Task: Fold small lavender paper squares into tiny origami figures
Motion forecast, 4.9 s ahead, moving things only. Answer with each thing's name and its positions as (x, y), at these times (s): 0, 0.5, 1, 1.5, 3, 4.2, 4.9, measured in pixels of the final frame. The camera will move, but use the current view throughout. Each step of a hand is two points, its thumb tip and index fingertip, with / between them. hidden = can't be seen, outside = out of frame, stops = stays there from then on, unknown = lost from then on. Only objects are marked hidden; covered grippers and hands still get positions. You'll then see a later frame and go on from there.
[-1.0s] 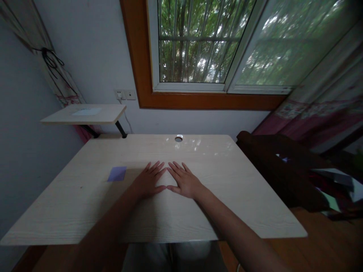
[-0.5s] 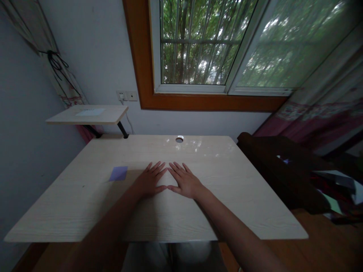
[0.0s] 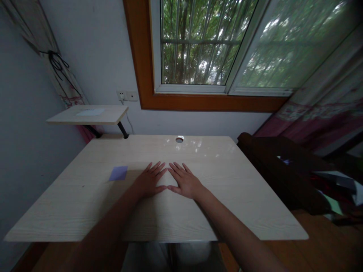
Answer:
lavender paper square: (119, 174) (119, 174) (119, 174) (119, 174) (119, 174) (157, 166) (159, 166)

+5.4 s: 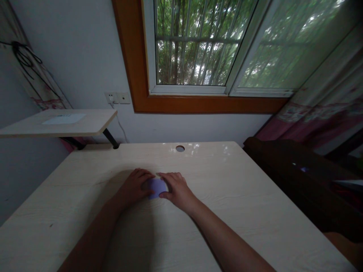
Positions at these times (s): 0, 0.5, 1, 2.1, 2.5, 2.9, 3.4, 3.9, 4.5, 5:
lavender paper square: (158, 187) (158, 187) (158, 187) (154, 176) (160, 180) (161, 179) (161, 175) stops
left hand: (154, 193)/(155, 178) (153, 193)/(155, 178) (154, 193)/(155, 178) (148, 174)/(147, 166) (153, 179)/(154, 171) (153, 183)/(155, 178) (155, 185)/(157, 180) (157, 185)/(154, 184) (156, 182)/(154, 176) (154, 178)/(152, 177)
right hand: (160, 197)/(159, 175) (160, 197)/(159, 173) (160, 197)/(160, 172) (161, 190)/(161, 170) (164, 184)/(160, 180) (164, 184)/(162, 178) (164, 182)/(163, 181) (163, 183)/(166, 183) (164, 183)/(169, 175) (163, 183)/(164, 184)

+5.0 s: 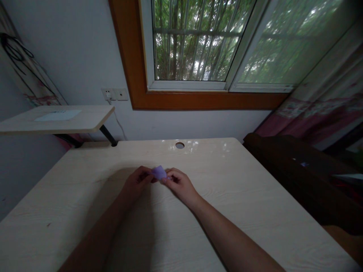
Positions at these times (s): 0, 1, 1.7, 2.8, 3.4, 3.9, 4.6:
lavender paper square: (159, 173) (159, 176) (159, 176) (158, 179) (156, 182) (157, 182) (158, 177)
left hand: (153, 175)/(151, 174) (154, 176)/(157, 175) (157, 181)/(157, 173) (157, 180)/(158, 170) (153, 175)/(156, 168) (152, 175)/(158, 171) (154, 175)/(154, 168)

